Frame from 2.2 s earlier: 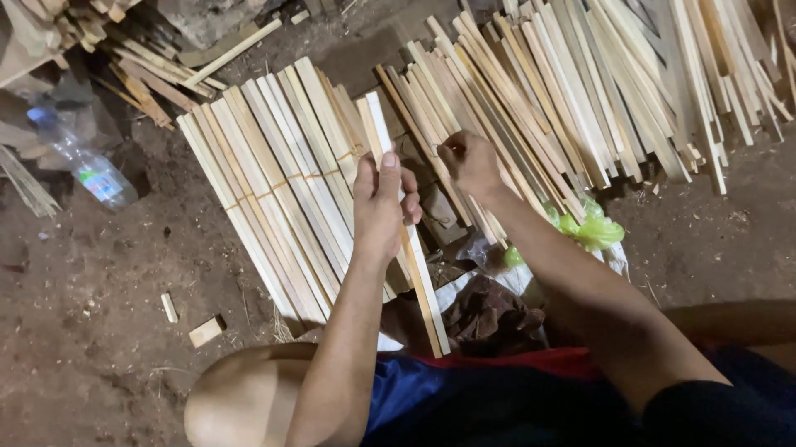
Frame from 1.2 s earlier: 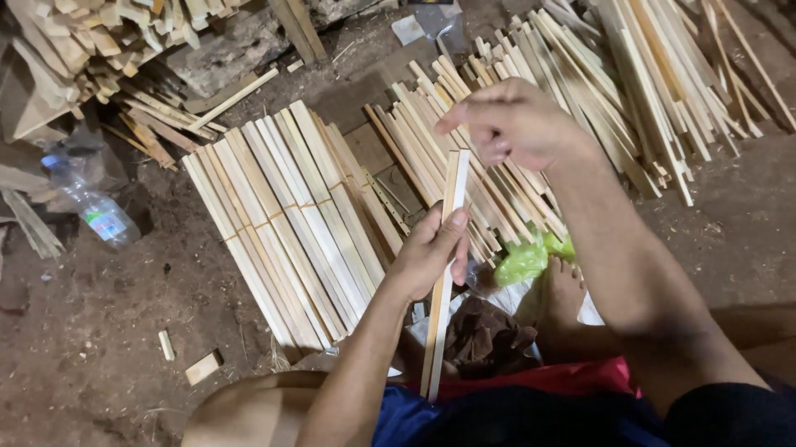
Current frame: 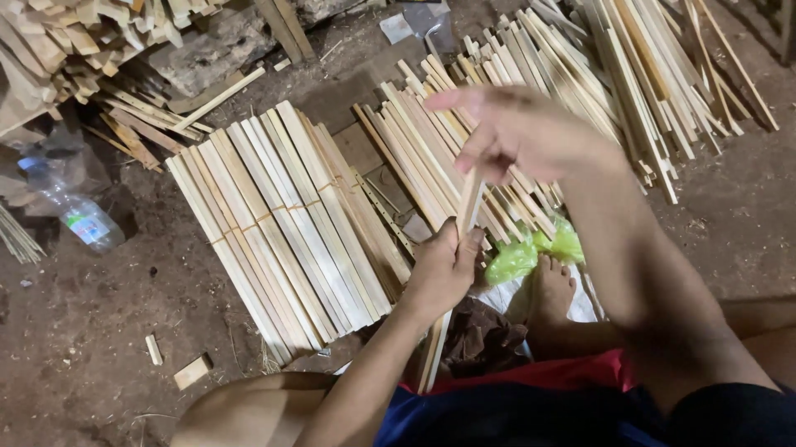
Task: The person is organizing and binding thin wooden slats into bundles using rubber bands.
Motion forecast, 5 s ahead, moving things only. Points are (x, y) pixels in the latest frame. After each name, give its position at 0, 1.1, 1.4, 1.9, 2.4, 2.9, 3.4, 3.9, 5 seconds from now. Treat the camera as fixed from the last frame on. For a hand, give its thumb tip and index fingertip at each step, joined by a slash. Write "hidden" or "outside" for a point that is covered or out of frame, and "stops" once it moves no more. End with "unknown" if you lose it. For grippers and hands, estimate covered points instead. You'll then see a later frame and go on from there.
orange and white wooden slat bundle: (453, 276) (458, 140) (481, 152) (415, 147) (355, 175) (252, 229) (229, 229) (231, 232) (220, 230)
left hand: (478, 234)/(473, 251) (449, 230)/(454, 244) (454, 241)/(458, 258) (410, 214)/(428, 222) (305, 206)/(297, 198) (211, 239)/(208, 230) (220, 225)/(204, 228) (229, 231)/(203, 231) (349, 205)/(347, 190)
right hand: (462, 129)/(428, 97) (449, 146)/(438, 152) (505, 90)/(487, 90) (409, 195)/(413, 196) (370, 220)/(372, 214) (261, 263)/(270, 265) (251, 261)/(235, 247) (257, 261)/(254, 268) (406, 175)/(402, 166)

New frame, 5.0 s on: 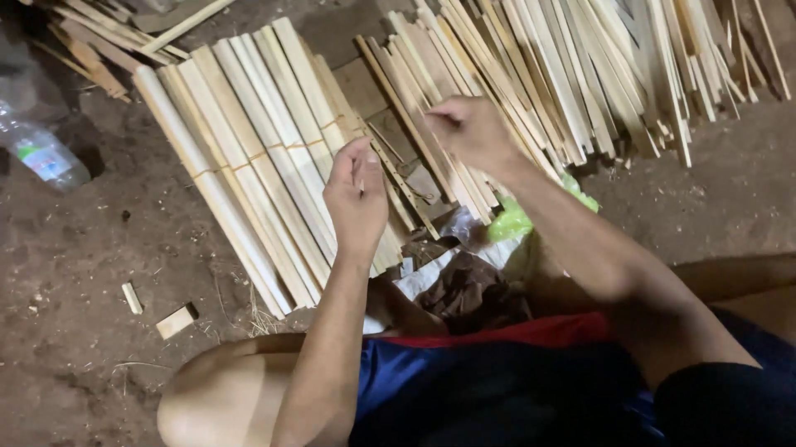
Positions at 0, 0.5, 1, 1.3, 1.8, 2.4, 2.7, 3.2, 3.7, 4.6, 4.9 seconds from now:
pale cream wooden slat bundle: hidden hidden hidden (465, 120) (364, 128) (369, 130) (368, 131) (375, 125) (409, 163) (377, 169) (383, 176)
left hand: (372, 154)/(369, 137) (370, 114)/(376, 101) (349, 112)/(355, 99) (364, 116)/(368, 103) (368, 113)/(368, 105) (373, 118)/(377, 114) (373, 118)/(379, 114) (377, 119)/(382, 112) (369, 111)/(328, 81) (331, 113)/(347, 104) (343, 115)/(361, 108)
right hand: (429, 124)/(425, 113) (469, 176)/(495, 154) (479, 164)/(490, 161) (469, 163)/(471, 156) (436, 206)/(436, 208) (469, 175)/(475, 173) (467, 175)/(470, 170) (453, 211)/(446, 193) (457, 225)/(463, 221) (447, 164)/(448, 166) (425, 145)/(423, 135)

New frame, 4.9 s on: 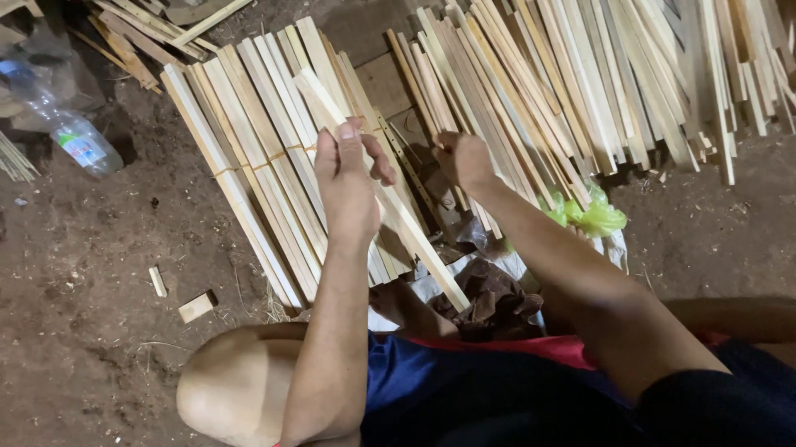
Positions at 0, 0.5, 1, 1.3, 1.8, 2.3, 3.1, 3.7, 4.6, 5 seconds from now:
pale cream wooden slat bundle: (382, 189) (384, 185) (424, 217) (437, 225) (470, 242) (440, 236) (478, 244) (489, 247) (587, 57) (529, 90)
left hand: (343, 127)/(362, 120) (360, 126)/(379, 121) (425, 132)/(403, 117) (441, 150)/(454, 160) (494, 181)/(504, 189) (441, 184)/(454, 160) (513, 194)/(512, 224) (525, 208)/(517, 220) (517, 210)/(515, 245) (502, 205)/(512, 212)
right hand: (435, 151)/(434, 140) (427, 138)/(428, 139) (461, 130)/(455, 125) (470, 137)/(465, 148) (528, 65)/(523, 83) (464, 214)/(444, 212) (526, 22)/(485, 82) (522, 33)/(495, 38) outside (581, 16)/(520, 23)

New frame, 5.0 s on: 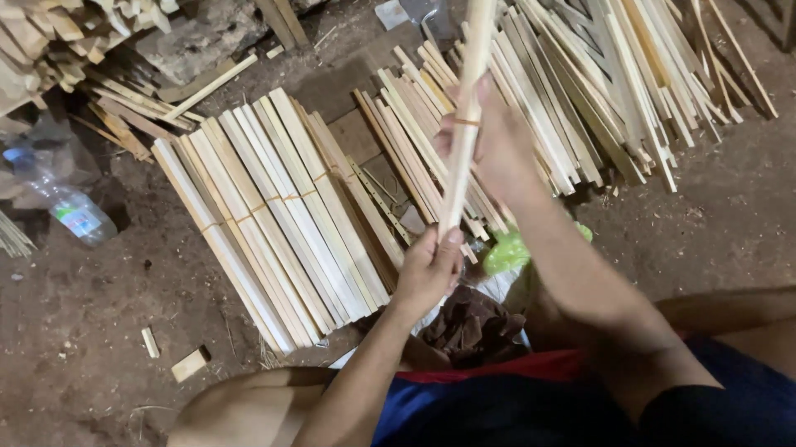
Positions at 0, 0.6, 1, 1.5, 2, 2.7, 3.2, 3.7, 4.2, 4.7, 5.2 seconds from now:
pale cream wooden slat bundle: (464, 137) (425, 148) (342, 186) (236, 227) (228, 232) (233, 227) stops
pinkish wooden slat bundle: hidden hidden hidden hidden hidden hidden (424, 170) (425, 169) (340, 152) (360, 166) (362, 173)
left hand: (455, 234)/(466, 240) (426, 219)/(440, 230) (265, 217)/(244, 208) (219, 244)/(212, 235) (211, 247)/(219, 238) (252, 206)/(227, 193) (454, 220)/(444, 211) (438, 202)/(432, 195) (365, 175)/(356, 167) (377, 188)/(369, 178) (384, 191)/(366, 187)
right hand: (486, 80)/(445, 87) (426, 173)/(428, 173) (352, 212)/(357, 204) (244, 242)/(243, 222) (241, 236)/(235, 230) (311, 190)/(307, 185) (441, 213)/(447, 210) (438, 200)/(442, 197) (411, 200)/(415, 209) (432, 208)/(431, 199) (416, 248)/(411, 231)

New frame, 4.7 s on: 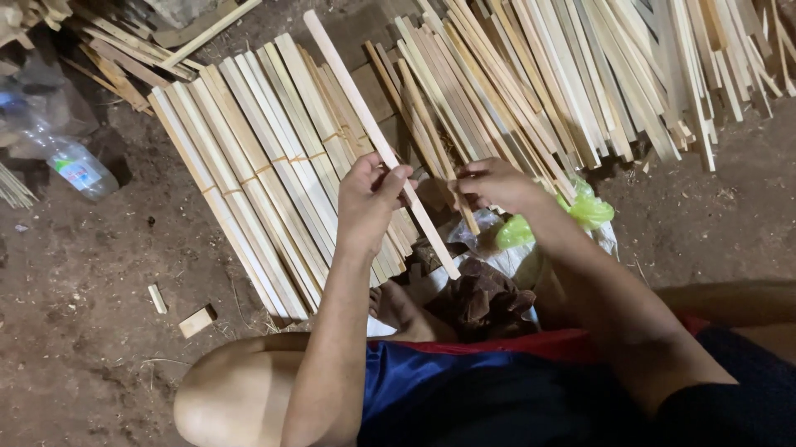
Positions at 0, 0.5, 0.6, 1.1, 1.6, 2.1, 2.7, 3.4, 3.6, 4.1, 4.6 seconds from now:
pinkish wooden slat bundle: (382, 144) (382, 152) (382, 150) (357, 191) (346, 195) (368, 203) (424, 214) (459, 235) (415, 215) (474, 226) (463, 219)
left hand: (399, 170)/(391, 157) (406, 174)/(387, 167) (406, 178)/(388, 167) (327, 151)/(340, 142) (322, 145)/(341, 142) (370, 148)/(378, 156) (426, 155)/(444, 165) (475, 176)/(483, 173) (390, 145)/(408, 135) (502, 200)/(493, 203) (479, 200)/(476, 181)
right hand: (456, 190)/(455, 179) (437, 236)/(432, 216) (435, 237)/(431, 222) (420, 243)/(420, 239) (430, 156)/(423, 147) (412, 149)/(419, 154) (454, 148)/(448, 141) (495, 145)/(481, 149) (447, 220)/(431, 221) (593, 38)/(519, 72) (490, 180)/(467, 168)

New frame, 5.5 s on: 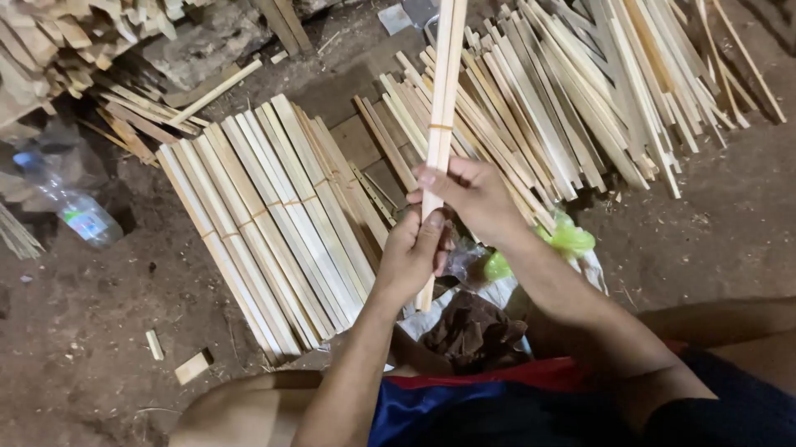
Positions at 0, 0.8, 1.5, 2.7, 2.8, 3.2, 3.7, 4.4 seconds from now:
pinkish wooden slat bundle: (438, 143) (431, 155) (311, 211) (248, 228) (248, 220) stops
single pale wooden slat: hidden hidden hidden hidden hidden (405, 168) (415, 166) (256, 179)
left hand: (432, 214)/(444, 229) (429, 214)/(441, 226) (209, 231)/(201, 226) (229, 240)/(202, 239) (229, 241)/(198, 241) (333, 197)/(316, 179) (417, 207)/(406, 197) (239, 171)/(228, 155)
right hand: (417, 172)/(417, 173) (421, 182)/(421, 185) (319, 242)/(331, 243) (260, 245)/(251, 240) (253, 241)/(243, 233) (413, 175)/(411, 170) (462, 243)/(454, 219) (399, 301)/(393, 284)

